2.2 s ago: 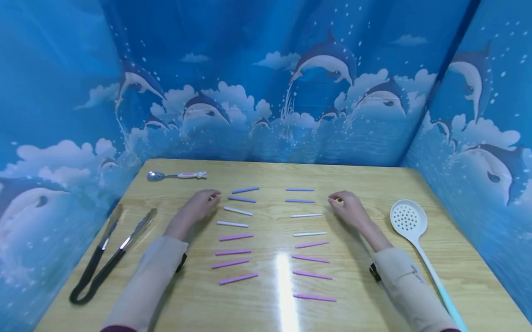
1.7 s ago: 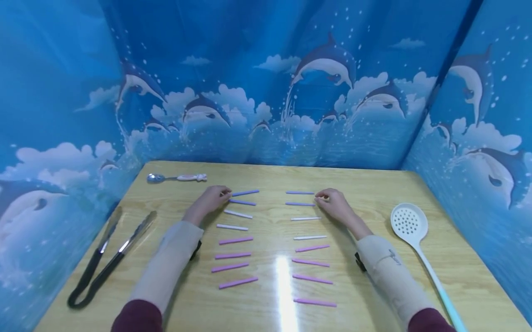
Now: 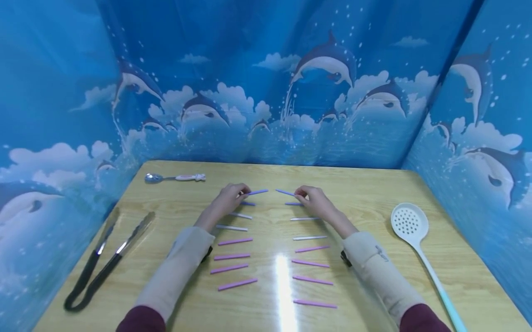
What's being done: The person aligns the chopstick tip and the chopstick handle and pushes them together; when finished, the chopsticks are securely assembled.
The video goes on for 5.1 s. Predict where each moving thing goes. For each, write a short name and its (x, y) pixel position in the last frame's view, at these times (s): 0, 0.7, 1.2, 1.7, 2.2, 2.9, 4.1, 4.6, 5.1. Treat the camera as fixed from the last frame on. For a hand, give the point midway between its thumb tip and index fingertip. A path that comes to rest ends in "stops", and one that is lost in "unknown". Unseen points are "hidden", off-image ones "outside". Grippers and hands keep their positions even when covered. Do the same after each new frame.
purple chopstick tip: (288, 193) (285, 195) (281, 198) (280, 198) (280, 197) (282, 198) (277, 189) (279, 194) (278, 196)
right hand: (295, 197) (290, 198) (286, 198) (283, 199) (284, 199) (286, 200) (282, 191) (284, 195) (283, 197)

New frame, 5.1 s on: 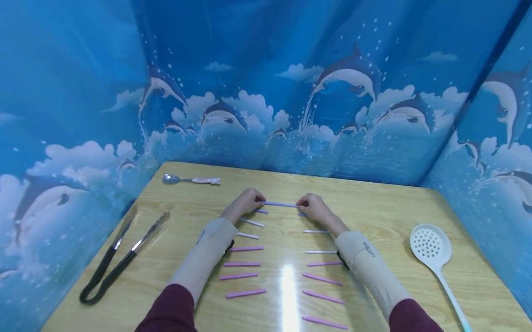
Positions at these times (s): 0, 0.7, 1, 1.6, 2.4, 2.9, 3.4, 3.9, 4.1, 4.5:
purple chopstick handle: (260, 211) (260, 211) (260, 211) (258, 212) (272, 212) (273, 212) (272, 212) (274, 212) (274, 211) (273, 205)
purple chopstick tip: (303, 215) (303, 215) (303, 215) (312, 218) (299, 216) (298, 215) (295, 215) (293, 214) (294, 214) (293, 207)
left hand: (264, 203) (257, 202) (254, 207) (254, 212) (268, 212) (268, 212) (268, 211) (269, 210) (269, 210) (270, 205)
right hand: (297, 207) (306, 204) (312, 212) (313, 216) (301, 215) (300, 215) (298, 214) (296, 214) (296, 213) (296, 206)

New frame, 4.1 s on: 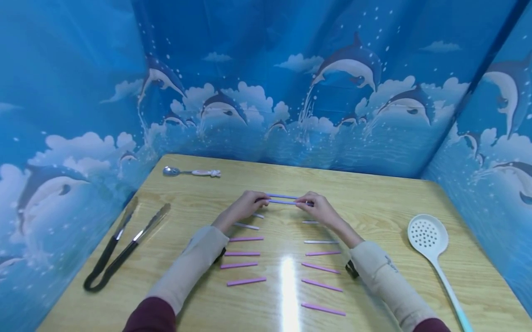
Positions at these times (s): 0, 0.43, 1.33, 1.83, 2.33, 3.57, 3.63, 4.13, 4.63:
left hand: (269, 201) (269, 196) (264, 196) (262, 198) (258, 199) (251, 199) (250, 200) (245, 210) (247, 214)
right hand: (295, 204) (295, 197) (298, 201) (302, 202) (302, 203) (313, 197) (315, 199) (317, 219) (317, 223)

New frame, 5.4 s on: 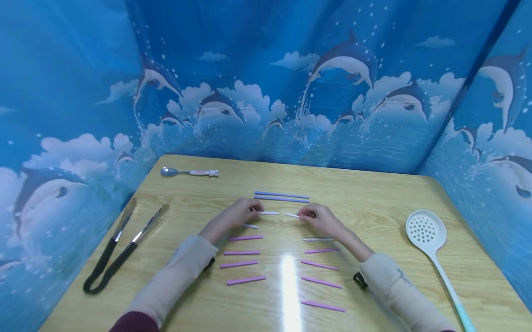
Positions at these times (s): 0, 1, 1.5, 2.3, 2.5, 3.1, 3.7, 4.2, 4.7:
white chopstick tip: (297, 216) (293, 215) (292, 213) (291, 211) (292, 211) stops

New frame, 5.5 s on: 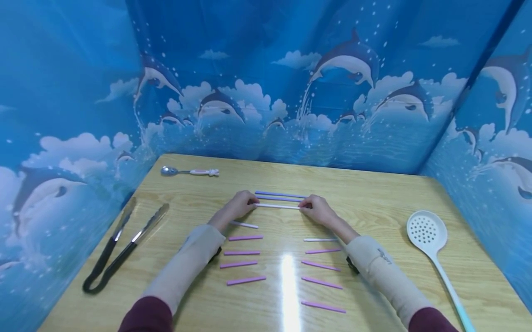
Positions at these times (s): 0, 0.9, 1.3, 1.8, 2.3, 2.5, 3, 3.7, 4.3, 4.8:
white chopstick handle: (244, 224) (244, 224) (246, 225) (245, 226) (264, 220) (266, 221) stops
white chopstick tip: (321, 240) (321, 240) (317, 239) (317, 239) (300, 228) (296, 226) (291, 225) stops
left hand: (257, 205) (242, 217) (240, 224) (241, 225) (259, 222) (261, 222) (262, 223) stops
right hand: (300, 208) (316, 228) (318, 238) (317, 240) (301, 231) (297, 229) (294, 228) (293, 223) stops

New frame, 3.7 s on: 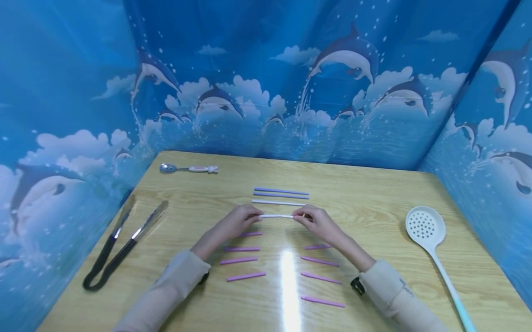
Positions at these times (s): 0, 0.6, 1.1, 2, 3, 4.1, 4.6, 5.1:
left hand: (262, 217) (266, 217) (266, 218) (262, 217) (257, 208) (252, 208) (245, 228) (243, 237)
right hand: (292, 219) (293, 219) (292, 220) (300, 219) (300, 211) (309, 213) (317, 238) (321, 247)

